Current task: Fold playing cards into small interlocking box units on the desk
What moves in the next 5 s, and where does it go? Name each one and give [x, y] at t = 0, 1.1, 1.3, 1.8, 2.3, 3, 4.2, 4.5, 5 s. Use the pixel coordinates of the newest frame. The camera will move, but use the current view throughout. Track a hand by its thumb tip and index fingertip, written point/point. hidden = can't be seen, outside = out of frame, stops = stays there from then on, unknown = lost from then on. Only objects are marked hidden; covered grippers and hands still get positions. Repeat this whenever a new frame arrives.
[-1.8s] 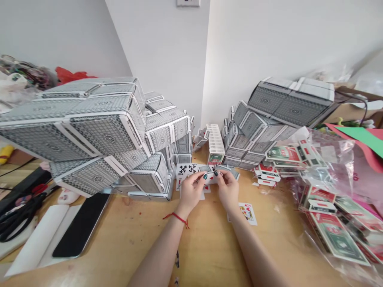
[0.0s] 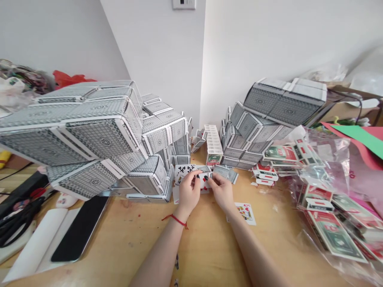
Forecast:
left hand: [198, 179]/[203, 173] [200, 179]/[202, 177] [196, 180]/[202, 175] [192, 178]/[192, 169] [196, 176]/[196, 171] [204, 183]/[203, 171] [202, 179]/[205, 173] [200, 178]/[200, 176] [202, 180]/[201, 172]

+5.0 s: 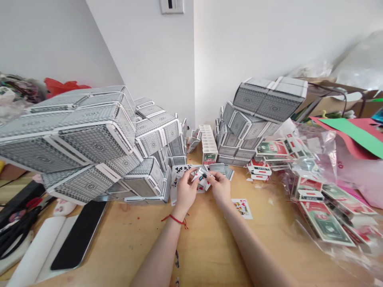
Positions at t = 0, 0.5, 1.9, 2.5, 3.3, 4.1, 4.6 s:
folded grey-backed playing card unit: [202, 176] [202, 178] [200, 177] [200, 180] [199, 184] [204, 176] [203, 179]
left hand: [198, 179]/[197, 171] [198, 179]/[200, 178] [193, 182]/[197, 173] [193, 178]/[196, 172] [189, 177]/[194, 176] [195, 181]/[196, 167] [207, 188]/[202, 169]
right hand: [206, 175]/[206, 174] [209, 178]/[202, 176] [206, 180]/[203, 173] [206, 175]/[203, 176] [201, 181]/[196, 180] [208, 174]/[211, 167] [205, 178]/[208, 168]

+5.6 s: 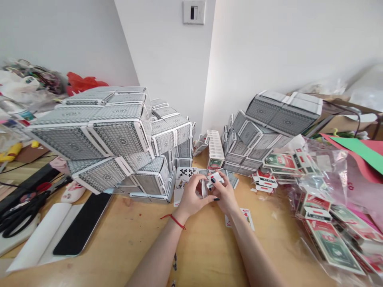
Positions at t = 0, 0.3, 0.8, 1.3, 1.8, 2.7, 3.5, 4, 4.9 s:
folded grey-backed playing card unit: [212, 182] [213, 181] [209, 182] [206, 185] [205, 185] [206, 182] [207, 179] [208, 180] [204, 181]
left hand: [216, 198]/[209, 181] [215, 198]/[212, 179] [204, 193]/[209, 174] [203, 194]/[208, 175] [202, 193]/[207, 172] [205, 196]/[209, 172] [205, 185]/[205, 177] [207, 193]/[205, 175] [200, 191]/[202, 174]
right hand: [215, 181]/[217, 171] [216, 179]/[214, 172] [213, 180]/[210, 173] [209, 182]/[205, 176] [207, 181]/[205, 177] [206, 183]/[207, 172] [203, 188]/[210, 171] [213, 185]/[212, 169] [209, 181]/[206, 190]

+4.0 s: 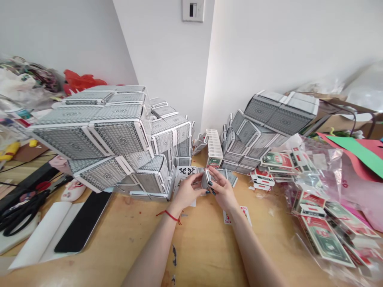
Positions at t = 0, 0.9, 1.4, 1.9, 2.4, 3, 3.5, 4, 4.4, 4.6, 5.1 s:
folded grey-backed playing card unit: [206, 179] [203, 179] [201, 179] [200, 179] [203, 176] [202, 177] [235, 177] stops
ace of hearts playing card: hidden hidden hidden hidden hidden hidden [200, 189] [195, 189] [195, 189] [199, 178] [205, 174]
left hand: [205, 192]/[204, 174] [199, 189]/[201, 173] [197, 186]/[199, 171] [198, 188]/[201, 172] [198, 180]/[198, 177] [195, 176]/[195, 191] [188, 175]/[192, 186] [184, 179]/[191, 189] [185, 179]/[191, 189] [186, 177]/[191, 182] [197, 180]/[196, 173]
right hand: [211, 184]/[210, 168] [208, 180]/[204, 188] [204, 184]/[202, 174] [204, 186]/[200, 179] [207, 181]/[207, 182] [205, 180]/[207, 188] [227, 177]/[227, 183] [192, 200]/[189, 182] [195, 194]/[196, 189] [200, 183]/[204, 188] [205, 179]/[205, 177]

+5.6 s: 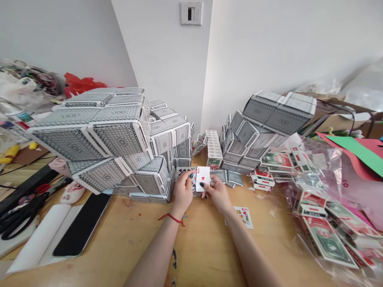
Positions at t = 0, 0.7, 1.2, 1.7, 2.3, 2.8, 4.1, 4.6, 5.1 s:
left hand: [189, 179]/[195, 172] [196, 176]/[196, 179] [196, 177]/[196, 181] [195, 177]/[194, 183] [196, 178]/[196, 182] [199, 180]/[202, 176] [197, 179]/[196, 185] [194, 177]/[197, 188] [194, 179]/[197, 184]
right hand: [202, 184]/[205, 178] [206, 181]/[204, 181] [206, 181]/[206, 184] [205, 182]/[205, 183] [206, 182]/[204, 181] [210, 180]/[211, 184] [205, 183]/[209, 187] [206, 182]/[202, 182] [205, 184]/[201, 179]

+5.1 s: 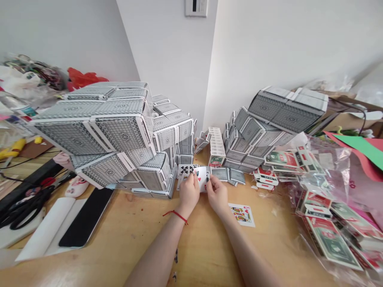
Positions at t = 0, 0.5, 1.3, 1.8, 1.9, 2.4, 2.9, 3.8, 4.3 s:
left hand: [197, 176]/[199, 181] [193, 173]/[197, 182] [198, 174]/[197, 186] [206, 181]/[209, 181] [207, 182]/[208, 178] [202, 176]/[203, 177] [197, 174]/[196, 169] [199, 177]/[202, 176] [197, 178]/[199, 175]
right hand: [207, 181]/[203, 177] [212, 176]/[209, 185] [204, 182]/[204, 190] [205, 181]/[204, 188] [202, 184]/[203, 192] [197, 188]/[198, 196] [205, 180]/[207, 189] [212, 177]/[209, 176] [210, 178]/[208, 177]

